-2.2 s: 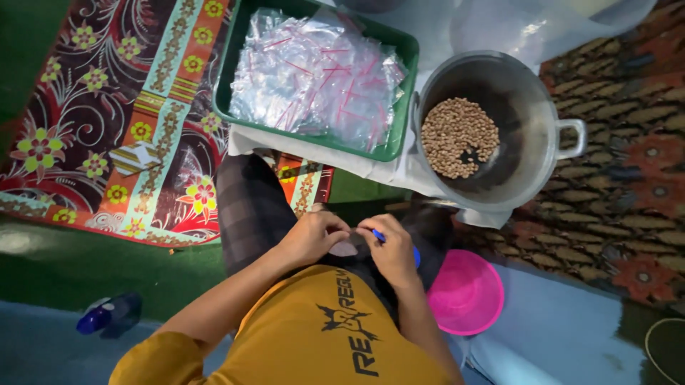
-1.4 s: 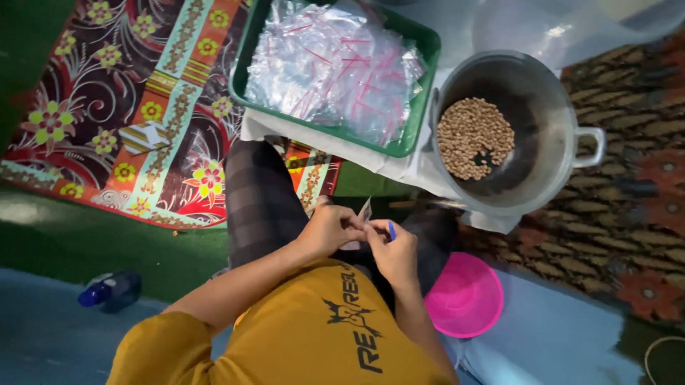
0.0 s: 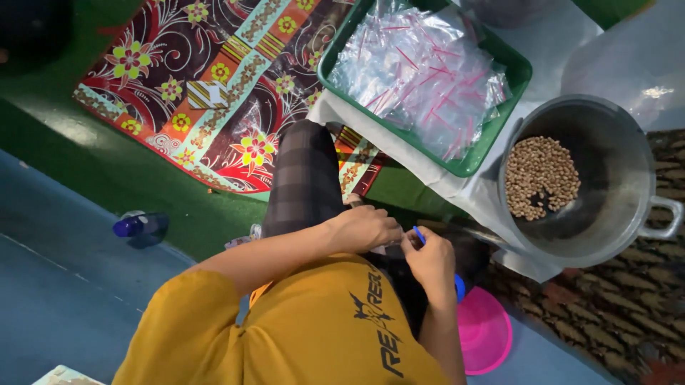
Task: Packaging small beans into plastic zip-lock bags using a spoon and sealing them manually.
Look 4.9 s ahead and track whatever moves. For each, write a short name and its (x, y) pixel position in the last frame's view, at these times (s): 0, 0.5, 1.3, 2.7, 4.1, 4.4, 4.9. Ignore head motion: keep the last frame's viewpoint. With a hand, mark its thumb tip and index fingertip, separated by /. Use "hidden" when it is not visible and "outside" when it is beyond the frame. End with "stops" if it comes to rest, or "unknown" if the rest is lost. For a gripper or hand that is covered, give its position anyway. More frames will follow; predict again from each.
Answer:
blue plastic ladle: (437, 260) (460, 253) (572, 196) (577, 217) (579, 228) (664, 250) (458, 262)
small clear zip-lock bag: (400, 241) (390, 224) (395, 212) (428, 174) (434, 187) (432, 211) (447, 244)
left hand: (392, 237)/(388, 234) (389, 221)/(382, 220) (395, 220)/(389, 217) (428, 182)/(421, 180) (427, 195)/(436, 187) (431, 214)/(425, 206) (444, 246)/(459, 237)
right hand: (406, 241)/(408, 244) (503, 251)/(470, 241) (584, 223)/(579, 211) (600, 256)/(597, 242) (576, 281)/(576, 263) (590, 311)/(601, 289) (441, 249)/(447, 241)

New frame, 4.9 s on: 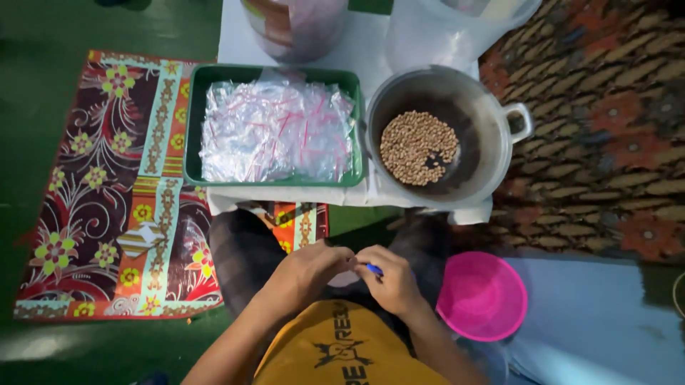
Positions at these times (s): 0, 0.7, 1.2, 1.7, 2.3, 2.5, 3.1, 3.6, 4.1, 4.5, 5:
blue plastic ladle: (377, 271) (416, 263) (438, 288) (435, 282) (394, 262) (379, 286) (397, 276) (376, 289) (374, 286) (372, 265) (469, 182)
small clear zip-lock bag: (352, 264) (334, 197) hidden hidden hidden hidden hidden hidden hidden hidden hidden
small clear zip-lock bag: hidden hidden hidden (300, 137) (339, 227) (348, 265) (344, 260) (333, 267) (338, 258) (332, 266) (325, 266)
left hand: (344, 271)/(350, 256) (325, 201)/(332, 193) (324, 103)/(320, 74) (297, 144)/(300, 144) (333, 228)/(335, 219) (341, 271)/(339, 264) (327, 268)/(328, 264) (324, 276)/(322, 274) (321, 279)/(329, 273) (318, 286)/(326, 280) (317, 275)/(320, 273)
right hand: (358, 269)/(356, 260) (380, 250)/(389, 241) (416, 257)/(421, 258) (414, 254)/(419, 256) (370, 274)/(377, 256) (355, 263)/(352, 258) (360, 262)/(365, 258) (338, 273)/(343, 268) (341, 276)/(347, 280) (363, 266)/(359, 269) (473, 211)/(474, 196)

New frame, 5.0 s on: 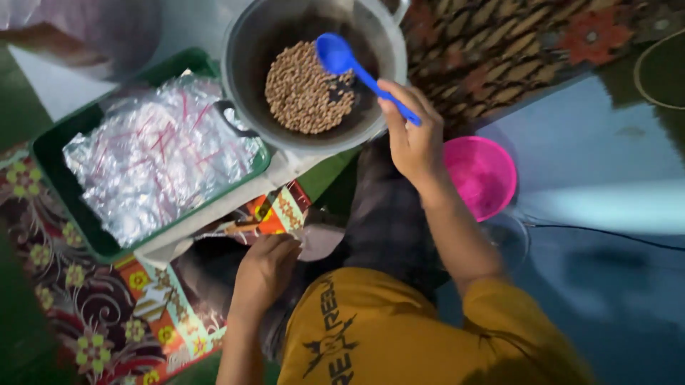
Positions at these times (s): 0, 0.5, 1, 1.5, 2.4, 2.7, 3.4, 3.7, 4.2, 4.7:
blue plastic ladle: (363, 75) (342, 95) (340, 105) (355, 90) (355, 97) (325, 109) (357, 191) (358, 203) (366, 198) (430, 172)
small clear zip-lock bag: (299, 238) (295, 238) (292, 209) (285, 199) (283, 107) (278, 105) (322, 198) (316, 210) (318, 212) (112, 46)
left hand: (296, 251)/(298, 247) (295, 249)/(296, 243) (285, 214)/(287, 206) (278, 210)/(277, 197) (282, 116)/(268, 89) (283, 108)/(256, 80) (320, 202)/(323, 194) (316, 210)/(316, 202) (322, 214)/(320, 206) (124, 62)/(124, 61)
right hand: (386, 103)/(378, 86) (364, 103)/(353, 94) (361, 111)/(352, 103) (386, 103)/(379, 92) (393, 126)/(386, 107) (358, 151)/(354, 134) (332, 202)/(332, 183) (326, 205)/(325, 204) (324, 204)/(325, 207) (384, 167)/(393, 163)

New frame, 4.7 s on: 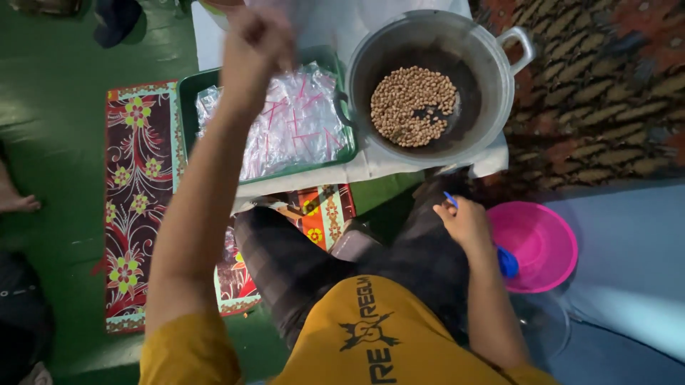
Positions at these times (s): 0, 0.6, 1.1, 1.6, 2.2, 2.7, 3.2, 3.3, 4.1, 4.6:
blue plastic ladle: (479, 233) (469, 240) (472, 243) (400, 240) (407, 235) (385, 233) (405, 240) (408, 239) (443, 135) (427, 144)
small clear zip-lock bag: hidden hidden (296, 123) (367, 219) (364, 237) (358, 230) (360, 221) (359, 221) (355, 236) (355, 238)
left hand: (287, 41)/(287, 40) (310, 145)/(307, 129) (294, 114)/(296, 114) (354, 216)/(362, 209) (359, 246)/(362, 241) (364, 242)/(357, 243) (357, 242)/(360, 242) (358, 245)/(364, 242) (358, 253)/(355, 250) (360, 256)/(353, 252)
right hand: (437, 210)/(446, 211) (440, 210)/(450, 212) (440, 217)/(449, 216) (365, 230)/(368, 216) (369, 242)/(370, 233) (360, 241)/(363, 236) (367, 238)/(373, 240) (371, 238)/(375, 240) (467, 165)/(461, 150) (445, 161)/(439, 151)

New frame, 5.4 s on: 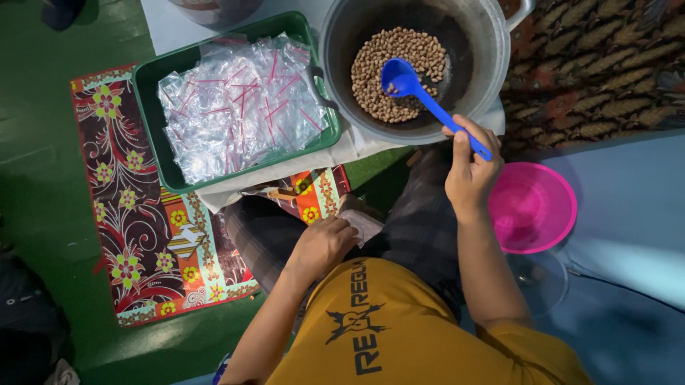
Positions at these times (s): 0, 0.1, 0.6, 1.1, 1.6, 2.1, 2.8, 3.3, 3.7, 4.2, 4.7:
blue plastic ladle: (430, 104) (433, 105) (429, 109) (439, 104) (445, 105) (447, 103) stops
right hand: (461, 131)/(452, 117) (463, 130)/(455, 117) (448, 127)/(442, 114) (467, 126)/(457, 113) (472, 127)/(461, 112) (472, 128)/(464, 114) (480, 129)/(469, 117) stops

